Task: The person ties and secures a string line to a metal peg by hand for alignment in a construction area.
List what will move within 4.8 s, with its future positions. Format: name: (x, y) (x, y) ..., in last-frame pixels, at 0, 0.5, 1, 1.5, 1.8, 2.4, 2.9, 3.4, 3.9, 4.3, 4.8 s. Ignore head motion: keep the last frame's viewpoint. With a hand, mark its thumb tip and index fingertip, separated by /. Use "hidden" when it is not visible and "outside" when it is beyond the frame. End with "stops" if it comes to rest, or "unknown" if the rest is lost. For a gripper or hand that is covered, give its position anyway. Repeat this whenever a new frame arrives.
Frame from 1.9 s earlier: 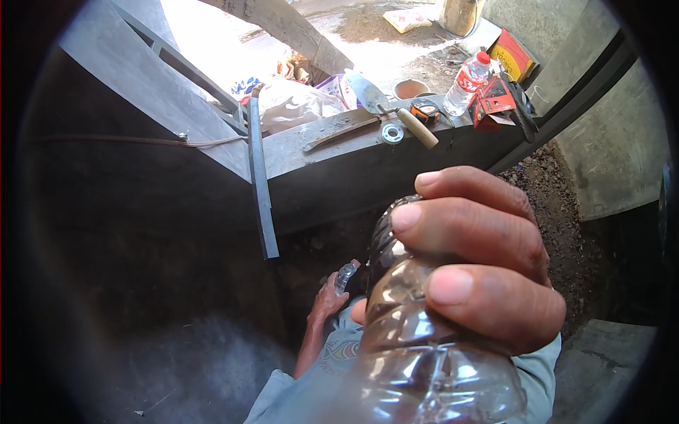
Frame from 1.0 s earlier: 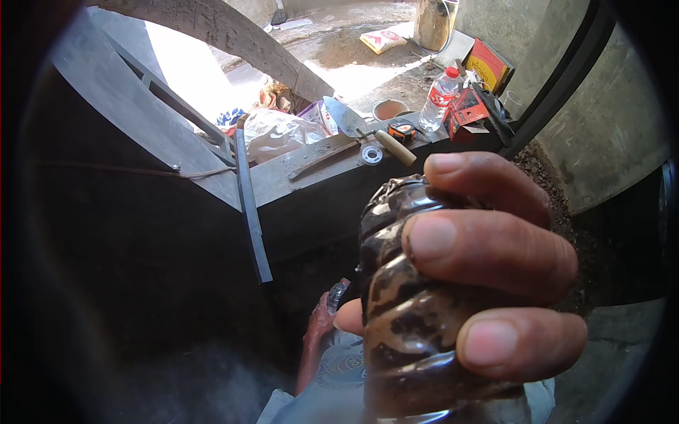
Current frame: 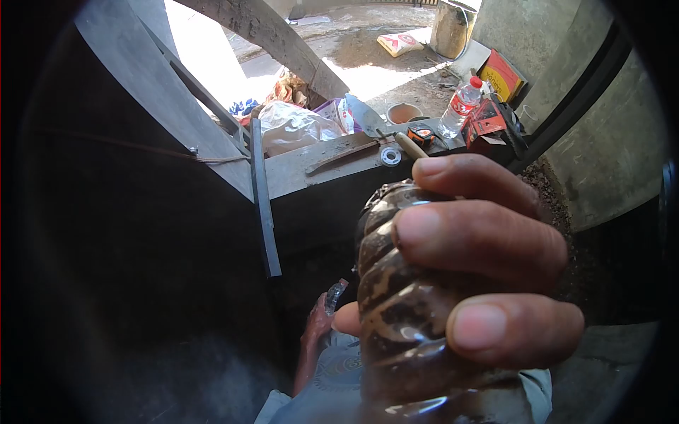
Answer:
clear ribbed plastic coffee cup: (419, 313) (294, 162) (279, 159) (281, 162) (281, 162) (281, 162) (281, 162) (281, 162) hidden hidden hidden
clear plastic bottle used as string spool: hidden (326, 313) (319, 311) (354, 306) (385, 323) (476, 301) (571, 258) (606, 248) (634, 270) (638, 257) (640, 239)
thin white string line: hidden hidden hidden hidden hidden hidden (538, 264) (572, 239) (610, 227) (620, 234) (625, 192)
right hand: (328, 314)/(453, 311) (276, 195)/(287, 150) (268, 176)/(281, 148) (331, 287)/(337, 253) (387, 334)/(378, 309) (481, 315)/(479, 288) (571, 279)/(578, 255) (621, 252)/(622, 243) (634, 286)/(641, 276) (643, 264)/(648, 257) (645, 245)/(648, 239)

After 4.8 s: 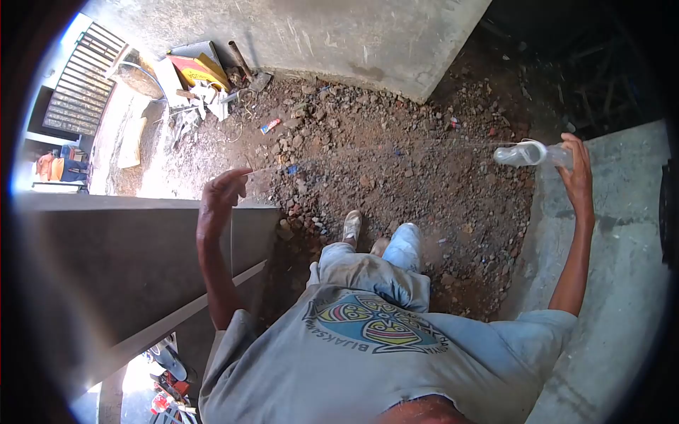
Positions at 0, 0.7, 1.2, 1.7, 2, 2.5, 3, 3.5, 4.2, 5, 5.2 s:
clear plastic bottle used as string spool: (533, 155) (529, 53) (451, 96) (401, 79) (392, 73) (377, 70) (380, 96) hidden hidden hidden hidden
thin white string line: (371, 152) (488, 47) (440, 97) (335, 67) (339, 71) (278, 101) (301, 113) (308, 130) (309, 129) (314, 135) (315, 136)
left hand: (244, 179)/(251, 172) (319, 83)/(317, 84) (304, 70)/(302, 71) (309, 71)/(308, 73) (304, 62)/(303, 65) (303, 51)/(301, 55) (321, 89)/(321, 91) (327, 102)/(326, 103) (327, 101)/(327, 102) (331, 101)/(331, 103) (332, 103)/(332, 104)
right hand: (561, 163)/(566, 143) (536, 68)/(540, 62) (472, 108)/(474, 99) (414, 88)/(422, 85) (406, 82)/(412, 77) (387, 73)/(389, 66) (384, 97)/(380, 89) (339, 85)/(344, 84) (338, 83)/(339, 84) stops

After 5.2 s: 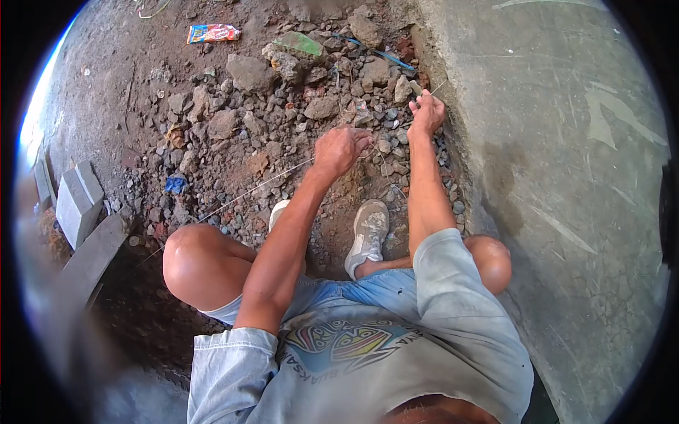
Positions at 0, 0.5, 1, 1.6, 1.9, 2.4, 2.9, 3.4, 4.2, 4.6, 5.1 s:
thin white string line: (246, 194) (242, 191) (243, 188) (233, 172) (230, 160) (278, 144) (310, 131) (312, 132) (273, 138) (289, 139) (301, 143)
thin metal peg: (436, 89) (434, 90) (422, 94) (377, 113) hidden hidden hidden hidden hidden hidden hidden
left hand: (369, 141)/(367, 135) (364, 138)/(362, 133) (369, 133)/(365, 128) (368, 113)/(363, 108) (370, 99)/(364, 93) (446, 81)/(440, 76) (446, 74)/(441, 72) (443, 75)/(438, 73) (434, 75)/(429, 72) (441, 74)/(435, 70) (443, 77)/(438, 76)
right hand: (428, 95)/(428, 94) (421, 99)/(426, 95) (413, 103)/(412, 102) (389, 121)/(385, 119) (439, 99)/(444, 106) (452, 102)/(451, 105) (448, 89)/(441, 90) (444, 85)/(440, 87) (448, 92)/(444, 99) (446, 88)/(440, 96) (446, 94)/(441, 101)

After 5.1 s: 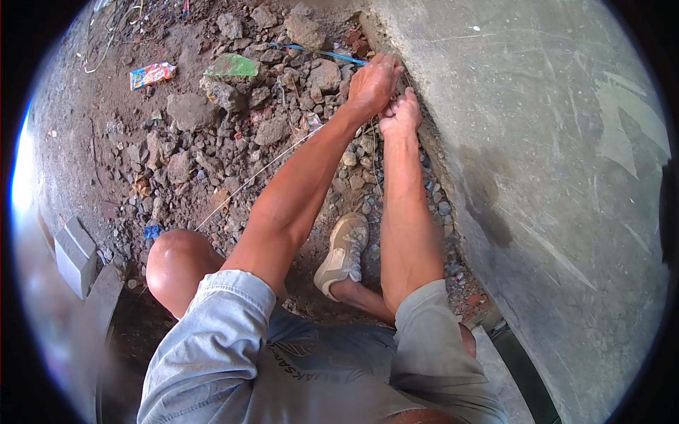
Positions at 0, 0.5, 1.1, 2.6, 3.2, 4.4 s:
thin white string line: (253, 178) (254, 177) (244, 179) (226, 192) (221, 196) (242, 177)
left hand: (400, 70)/(395, 69) (401, 69)/(396, 66) (397, 73)/(393, 71) (390, 61)/(383, 61) (408, 64)/(406, 69) (397, 74)/(392, 69)
right hand: (411, 88)/(404, 98) (412, 87)/(405, 97) (395, 75)/(389, 72) (377, 88)/(373, 90) (395, 100)/(399, 94) (406, 107)/(397, 102)

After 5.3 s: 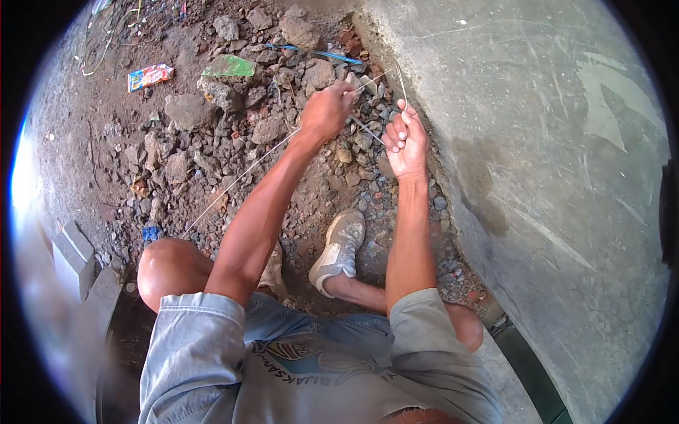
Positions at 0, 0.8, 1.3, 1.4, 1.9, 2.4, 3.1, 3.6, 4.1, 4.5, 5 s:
thin white string line: (244, 174) (259, 159) (247, 166) (247, 166) (246, 167) (229, 193) (241, 181) (218, 186) (221, 174) (215, 200) (219, 202)
left hand: (355, 94)/(349, 94) (391, 114)/(387, 109) (398, 124)/(387, 115) (406, 124)/(401, 122) (394, 147)/(398, 139) (313, 119)/(312, 116) (327, 98)/(326, 97) (299, 106)/(298, 106) (326, 99)/(322, 96) (360, 116)/(359, 112) (361, 119)/(360, 114)
right hand: (407, 113)/(400, 102) (396, 155)/(388, 146) (406, 159)/(401, 149) (400, 162)/(393, 154) (419, 91)/(404, 82) (417, 84)/(417, 72) (403, 63)/(406, 61) (352, 67)/(352, 63) (416, 197)/(428, 183) (349, 149)/(365, 118) (364, 164)/(394, 136)

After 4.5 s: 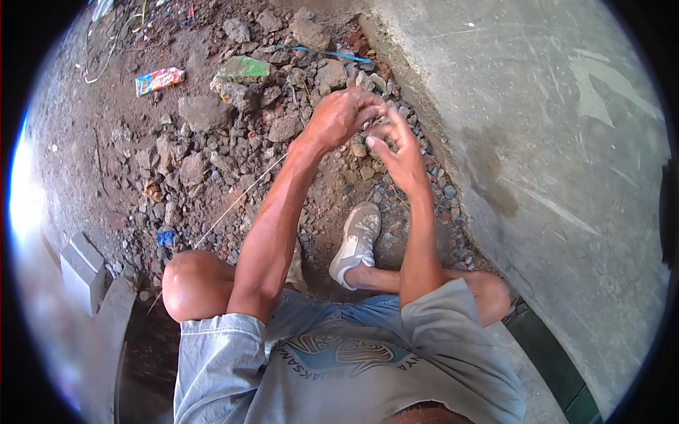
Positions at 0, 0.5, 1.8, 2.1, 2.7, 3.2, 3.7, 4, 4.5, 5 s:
thin white string line: (242, 195) (245, 198) (255, 176) (265, 172) (275, 161) (276, 166) (284, 162) (277, 159) (274, 166) (269, 168)
left hand: (381, 110)/(378, 106) (381, 113)/(377, 108) (386, 69)/(379, 69) (401, 66)/(395, 65) stops
right hand: (372, 141)/(384, 112) (384, 154)/(410, 128) (403, 74)/(401, 75) (409, 71)/(402, 71) (409, 68)/(403, 69) (408, 73)/(403, 72) (408, 72)/(401, 74) (405, 72)/(396, 75) (408, 67)/(400, 65) (408, 66)/(400, 64)

